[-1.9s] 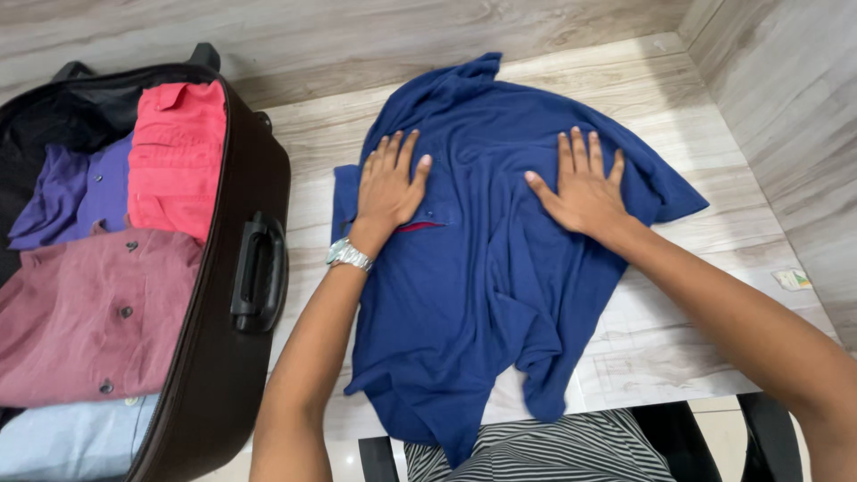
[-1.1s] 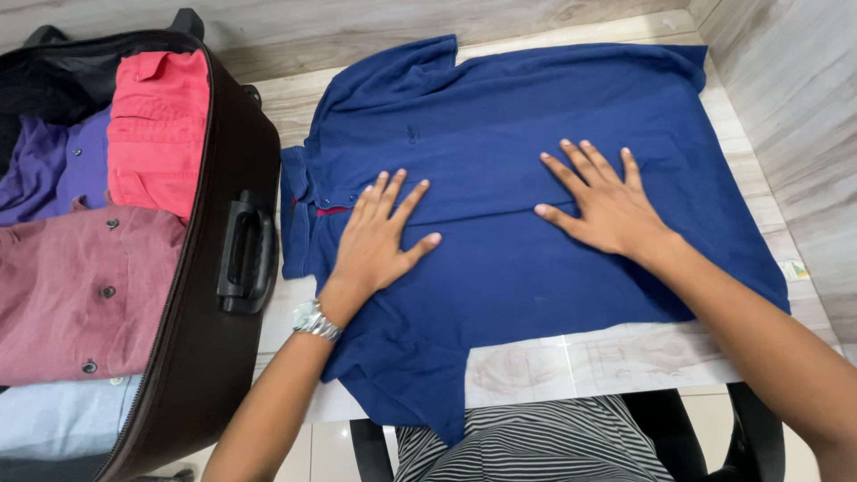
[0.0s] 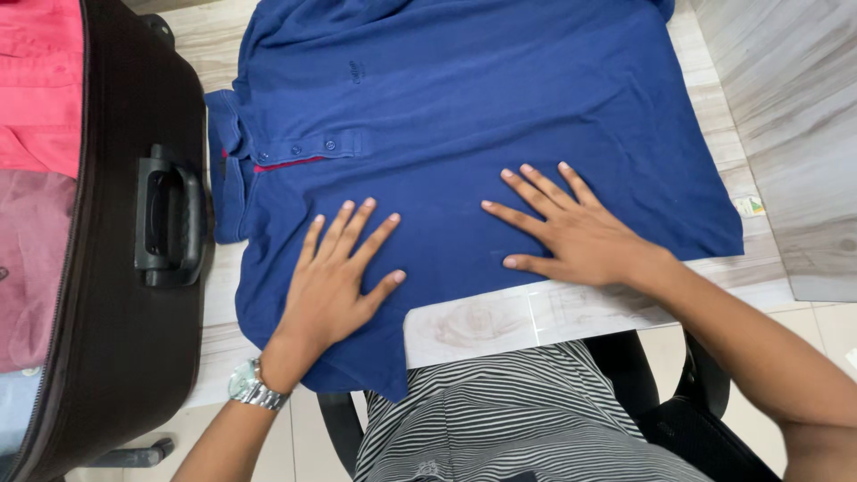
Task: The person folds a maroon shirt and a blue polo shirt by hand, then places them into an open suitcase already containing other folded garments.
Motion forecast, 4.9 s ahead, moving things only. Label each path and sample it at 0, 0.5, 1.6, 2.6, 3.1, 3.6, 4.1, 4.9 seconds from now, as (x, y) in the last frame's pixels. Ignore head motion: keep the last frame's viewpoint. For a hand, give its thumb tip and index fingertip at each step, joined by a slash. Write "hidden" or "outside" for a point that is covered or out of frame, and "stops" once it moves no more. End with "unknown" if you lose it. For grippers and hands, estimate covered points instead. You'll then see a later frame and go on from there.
blue polo shirt: (469, 145) (489, 139) (464, 26) (429, 205) (463, 164) (489, 193) (471, 179) (460, 174)
left hand: (400, 274)/(391, 214) (404, 341)/(393, 276) (343, 93)/(328, 79) outside outside (311, 7)/outside (310, 47)/(272, 21) (330, 134)/(299, 99)
right hand: (505, 263)/(484, 200) (555, 296)/(526, 219) (562, 62)/(561, 5) outside outside outside (514, 34)/outside (531, 112)/(539, 63)

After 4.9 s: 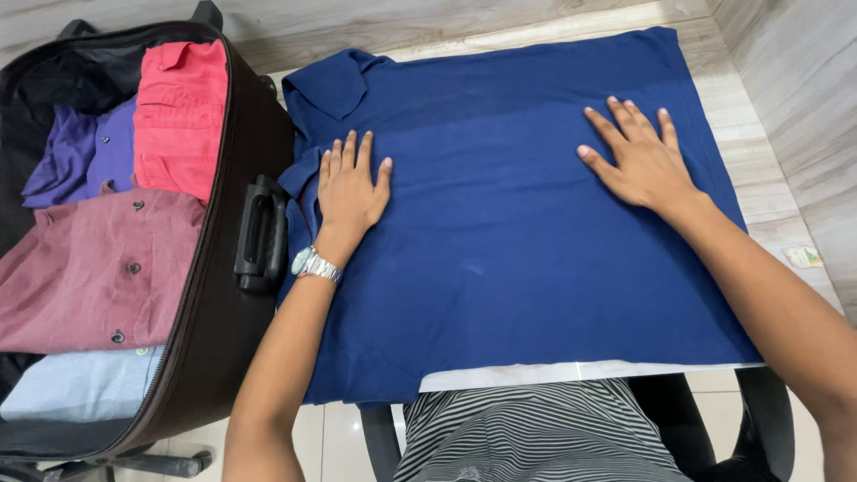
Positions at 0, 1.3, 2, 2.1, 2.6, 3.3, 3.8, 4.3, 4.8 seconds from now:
blue polo shirt: (506, 208) (514, 212) (523, 213) (523, 214) (514, 213) (515, 192) (512, 175) (509, 161) (511, 167)
left hand: (390, 164)/(366, 133) (429, 310)/(407, 257) (405, 402)/(404, 350) (404, 395)/(398, 362) (409, 402)/(402, 380) (372, 267)/(374, 260) (407, 223)/(403, 205) (490, 263)/(486, 215) (377, 297)/(363, 259)
right hand: (579, 155)/(589, 111) (588, 339)/(550, 266) (569, 391)/(552, 337) (569, 379)/(554, 337) (687, 325)/(648, 287) (726, 224)/(726, 209) (683, 186)/(683, 154) (562, 251)/(563, 193) (557, 258)/(558, 205)

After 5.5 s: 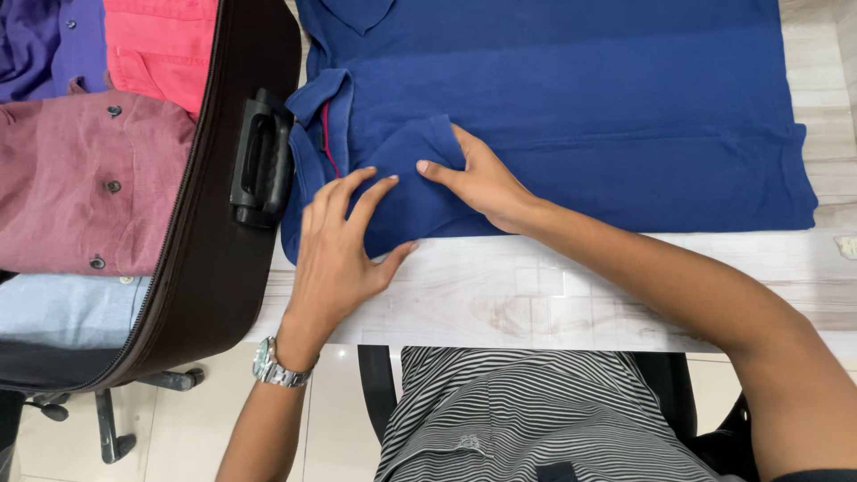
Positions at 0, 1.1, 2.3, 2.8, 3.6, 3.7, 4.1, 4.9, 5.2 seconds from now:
blue polo shirt: (549, 107) (562, 110) (566, 119) (547, 130) (545, 130) (548, 132) (552, 131) (556, 151) (558, 153)
left hand: (407, 245)/(390, 182) (342, 236)/(342, 209) (407, 196)/(380, 144) outside outside outside outside (408, 54)/(378, 21) (506, 91)/(501, 57)
right hand: (420, 164)/(420, 130) (453, 187)/(437, 146) (546, 141)/(548, 104) outside (728, 2)/outside (728, 2)/outside outside (788, 85)/(773, 53) (616, 56)/(605, 30)

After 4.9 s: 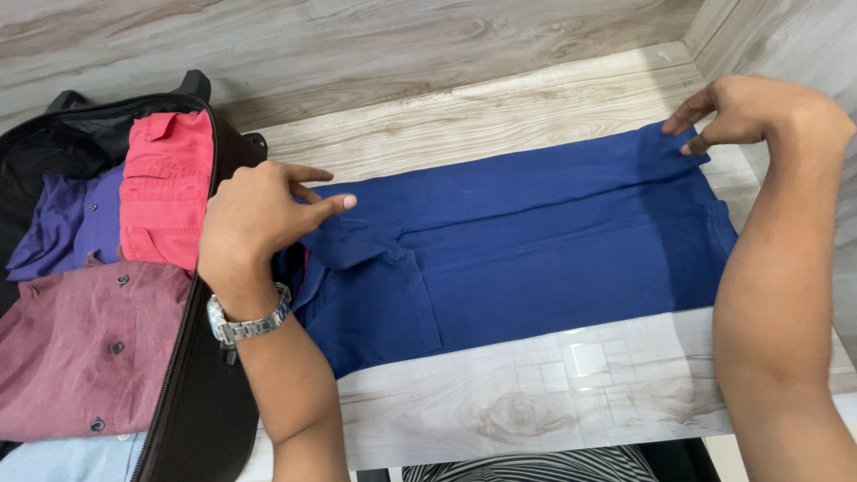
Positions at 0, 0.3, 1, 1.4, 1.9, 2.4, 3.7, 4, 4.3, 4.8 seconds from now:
blue polo shirt: (502, 248) (505, 248) (499, 246) (500, 247) (514, 239) (514, 232) stops
left hand: (350, 205)/(324, 182) (447, 206)/(439, 178) (366, 220)/(355, 187) (368, 255)/(356, 213) (325, 233)/(323, 213) (305, 226)/(309, 211) (340, 238)/(299, 220) (343, 232)/(325, 213) (339, 231)/(306, 211) (339, 227)/(308, 207)
right hand: (692, 155)/(671, 130) (533, 163)/(520, 143) (639, 182)/(619, 140) (647, 177)/(629, 137) (455, 210)/(451, 185) (367, 280)/(369, 265) (376, 182)/(364, 158) (380, 197)/(362, 180) (385, 216)/(373, 155) (406, 215)/(401, 143)

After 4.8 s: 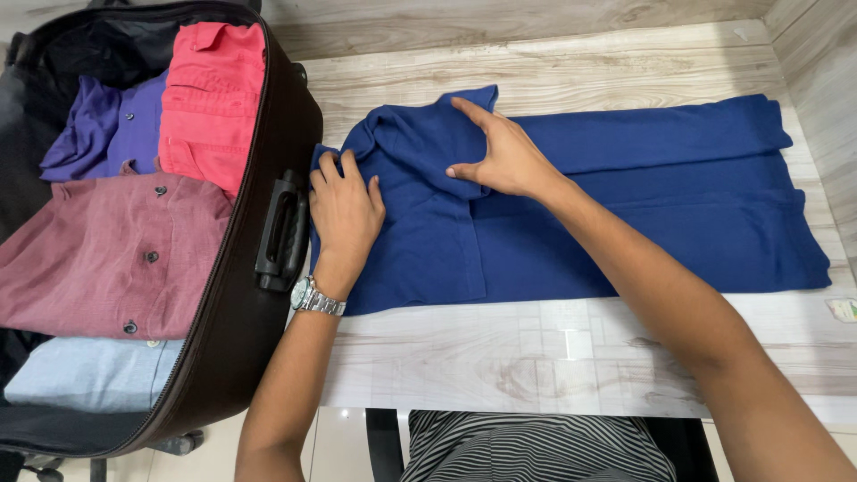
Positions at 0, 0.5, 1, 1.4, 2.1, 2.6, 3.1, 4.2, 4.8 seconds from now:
blue polo shirt: (562, 208) (565, 207) (563, 207) (557, 209) (558, 209) (582, 212) (566, 209) (602, 205) (558, 200)
left hand: (374, 180)/(346, 154) (347, 143)/(340, 103) (363, 134)/(352, 114) (357, 129)/(344, 128) (485, 191)/(454, 143) (518, 202)/(501, 147) (781, 233)/(807, 194) (776, 63)/(799, 53) (603, 58)/(617, 56)
right hand: (449, 176)/(455, 99) (450, 174)/(433, 106) (455, 175)/(432, 129) (477, 186)/(464, 111) (484, 205)/(489, 149) (710, 172)/(727, 133) (811, 149)/(847, 127) (841, 179)/outside (691, 186)/(699, 204)

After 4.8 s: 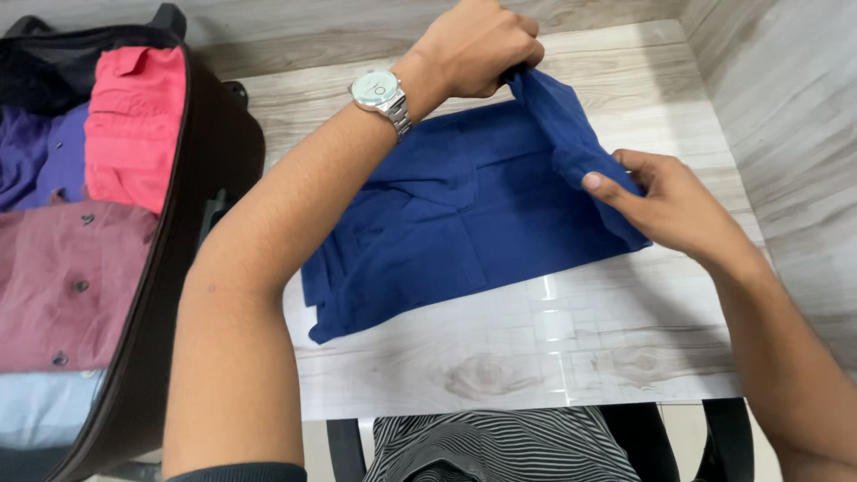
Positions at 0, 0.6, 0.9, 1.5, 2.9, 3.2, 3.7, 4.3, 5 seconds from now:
blue polo shirt: (475, 201) (416, 198) (414, 208) (417, 211) (457, 257) (457, 260) (457, 247) (435, 75) (444, 205)
left hand: (505, 63)/(516, 61) (311, 129)/(330, 123) (302, 158)/(310, 156) (461, 171)/(444, 135) (476, 305)/(433, 289) (426, 215)/(449, 117) (397, 182)/(391, 143) (321, 126)/(324, 114) (450, 175)/(422, 127)
right hand: (584, 179)/(600, 196) (337, 264)/(346, 241) (325, 282)/(331, 264) (450, 167)/(449, 128) (527, 159)/(557, 121) (513, 215)/(538, 152) (510, 191)/(518, 151) (538, 98)/(518, 90) (444, 155)/(450, 112)

